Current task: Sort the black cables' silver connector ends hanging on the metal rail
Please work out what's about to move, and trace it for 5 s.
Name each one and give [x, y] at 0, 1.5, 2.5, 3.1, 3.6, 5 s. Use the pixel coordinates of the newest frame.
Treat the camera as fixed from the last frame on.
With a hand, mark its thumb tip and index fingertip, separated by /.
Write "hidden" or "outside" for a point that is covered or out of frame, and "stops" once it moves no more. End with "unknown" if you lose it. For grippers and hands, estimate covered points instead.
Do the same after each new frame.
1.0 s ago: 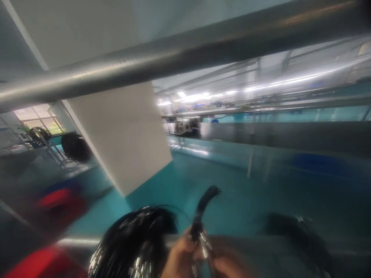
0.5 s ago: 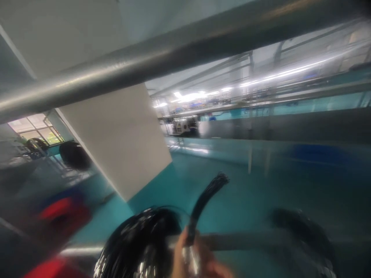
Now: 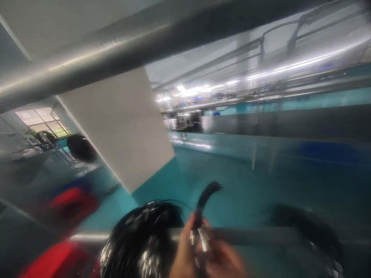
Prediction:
small bundle of black cables with silver connectors: [199, 236] [197, 261] [199, 261] stops
left hand: [193, 215]/[205, 225] [194, 267]/[198, 252] [198, 269]/[200, 247] [198, 273]/[199, 243] [195, 268]/[197, 240] [195, 273]/[198, 243]

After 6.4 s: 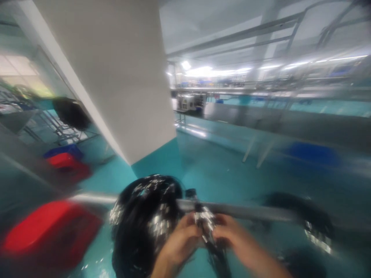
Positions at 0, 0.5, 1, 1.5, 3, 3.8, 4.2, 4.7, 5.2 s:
left hand: [203, 233]/[207, 216] [204, 236]/[205, 214] [201, 228]/[202, 213] [206, 228]/[206, 215] [205, 222]/[204, 218] [210, 226]/[206, 220] [207, 225]/[207, 220] stops
right hand: [214, 231]/[206, 220] [211, 234]/[208, 228] [213, 230]/[208, 227] [211, 233]/[205, 225] [210, 230]/[206, 228] [209, 234]/[207, 224] [212, 228]/[209, 224] [213, 229]/[209, 223] [211, 231]/[206, 226]

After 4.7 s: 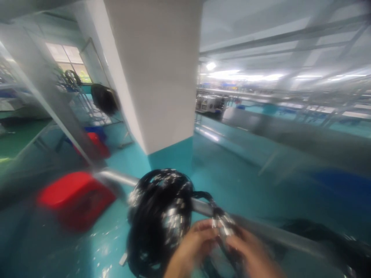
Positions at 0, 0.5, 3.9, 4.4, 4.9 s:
small bundle of black cables with silver connectors: [224, 228] [225, 229] [236, 234] [228, 238] [238, 248]
left hand: [218, 232]/[220, 224] [221, 231]/[222, 227] [238, 240]/[235, 242] [240, 245]/[235, 245] [239, 242]/[237, 237]
right hand: [231, 236]/[226, 229] [228, 238]/[221, 231] [249, 241]/[242, 239] [261, 242]/[258, 252] [255, 258]/[259, 264]

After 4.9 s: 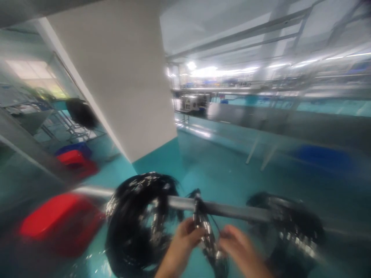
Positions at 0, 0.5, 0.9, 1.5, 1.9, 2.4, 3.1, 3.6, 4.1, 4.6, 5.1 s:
left hand: [206, 228]/[207, 224] [203, 229]/[206, 226] [203, 229]/[206, 224] [202, 228]/[205, 225] [200, 228]/[202, 222] [196, 227]/[198, 221] [196, 228]/[198, 223] stops
right hand: [221, 238]/[225, 243] [222, 238]/[223, 240] [220, 237]/[223, 244] [214, 234]/[220, 240] [218, 233]/[216, 234] [213, 235]/[211, 233] [211, 239]/[213, 243] [219, 234]/[218, 240] [217, 234]/[214, 235] [214, 230]/[209, 229] [211, 231]/[207, 229]

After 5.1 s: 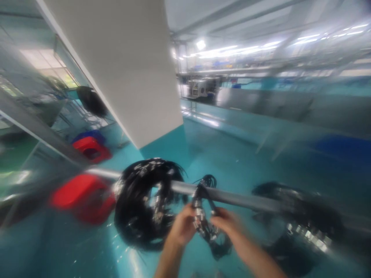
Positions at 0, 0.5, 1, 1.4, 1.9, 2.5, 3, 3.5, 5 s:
left hand: [197, 214]/[198, 209] [201, 217]/[202, 212] [204, 219]/[205, 213] [204, 217]/[206, 211] [203, 217]/[205, 211] [202, 216]/[204, 212] [202, 217]/[204, 213] [202, 219]/[204, 215] [202, 220]/[204, 215]
right hand: [212, 216]/[207, 213] [209, 224]/[206, 222] [212, 218]/[209, 219] [210, 218]/[208, 217] [212, 217]/[207, 216] [207, 216]/[211, 219] [210, 215]/[209, 214] [208, 218]/[206, 212] [206, 219]/[205, 208]

